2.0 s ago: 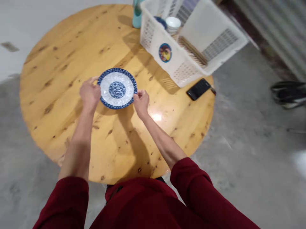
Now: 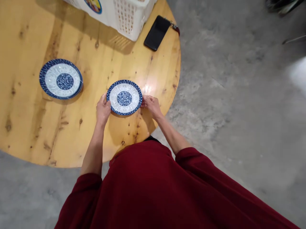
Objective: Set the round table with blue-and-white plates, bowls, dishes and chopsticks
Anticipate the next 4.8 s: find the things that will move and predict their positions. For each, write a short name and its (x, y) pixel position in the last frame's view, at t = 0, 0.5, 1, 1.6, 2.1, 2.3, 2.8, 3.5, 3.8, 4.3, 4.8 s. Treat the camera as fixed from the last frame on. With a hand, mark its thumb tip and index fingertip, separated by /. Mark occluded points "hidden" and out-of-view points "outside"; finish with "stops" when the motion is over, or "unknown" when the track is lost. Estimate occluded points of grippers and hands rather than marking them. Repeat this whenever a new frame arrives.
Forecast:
right hand: (142, 95)/(140, 100) (140, 101)/(141, 104) (145, 105)/(142, 108) (137, 138)/(135, 140) (144, 145)/(141, 143) (152, 156)/(149, 154) (155, 168)/(151, 164) (109, 181)/(107, 180) (103, 190)/(100, 188) (91, 163)/(89, 161) (71, 110)/(72, 113)

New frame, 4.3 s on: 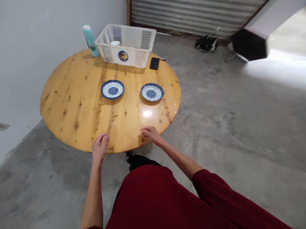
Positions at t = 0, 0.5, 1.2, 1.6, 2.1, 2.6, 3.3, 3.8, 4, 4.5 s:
blue-and-white plate: (112, 89) (112, 89) (110, 89) (107, 86) (109, 85) (108, 85) (112, 113) stops
left hand: (107, 136)/(107, 136) (101, 114)/(102, 115) (95, 98)/(98, 100) (96, 85)/(97, 85) (100, 86)/(103, 82) unknown
right hand: (143, 132)/(140, 131) (120, 101)/(121, 102) (114, 97)/(113, 96) (110, 94)/(109, 94) (114, 92)/(119, 90) (114, 96)/(117, 97) (116, 124)/(119, 125) (115, 124)/(118, 125) (115, 125)/(118, 125) (124, 130)/(125, 132)

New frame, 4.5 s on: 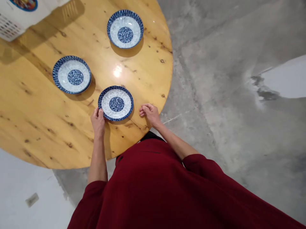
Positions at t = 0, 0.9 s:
left hand: (102, 109)/(103, 107) (105, 139)/(104, 138)
right hand: (142, 105)/(142, 107) (138, 114)/(137, 114)

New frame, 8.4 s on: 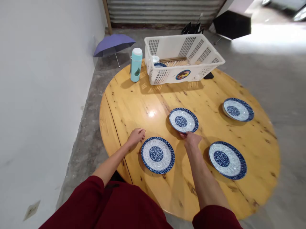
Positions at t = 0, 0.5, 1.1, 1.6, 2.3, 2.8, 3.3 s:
blue-and-white plate: (183, 121) (132, 100) (124, 94) (128, 92) (132, 93) (133, 94) (135, 92)
left hand: (145, 131)/(146, 134) (126, 103)/(127, 107) (119, 99)/(118, 103) (121, 99)/(121, 102) stops
right hand: (184, 131)/(189, 131) (141, 111)/(142, 111) (133, 104)/(134, 106) (139, 102)/(136, 106) (131, 114)/(131, 115) (128, 121)/(128, 120) (127, 124)/(127, 121)

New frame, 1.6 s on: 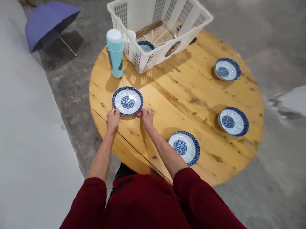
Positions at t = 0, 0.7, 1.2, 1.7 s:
blue-and-white plate: (128, 101) (131, 99) (131, 99) (132, 95)
right hand: (142, 106)/(140, 111) (141, 124)/(140, 124) (142, 133)/(140, 131) (142, 136)/(141, 133)

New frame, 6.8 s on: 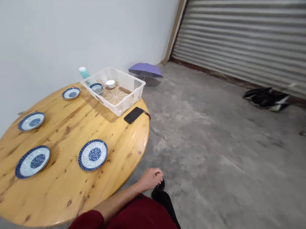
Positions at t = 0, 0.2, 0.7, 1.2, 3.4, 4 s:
stack of blue-and-white bowls: (97, 88) (97, 88) (97, 88) (97, 88) (105, 80) (148, 174)
left hand: (161, 177)/(164, 179) (162, 162)/(163, 164) (159, 140)/(159, 143) (122, 122)/(122, 124) unknown

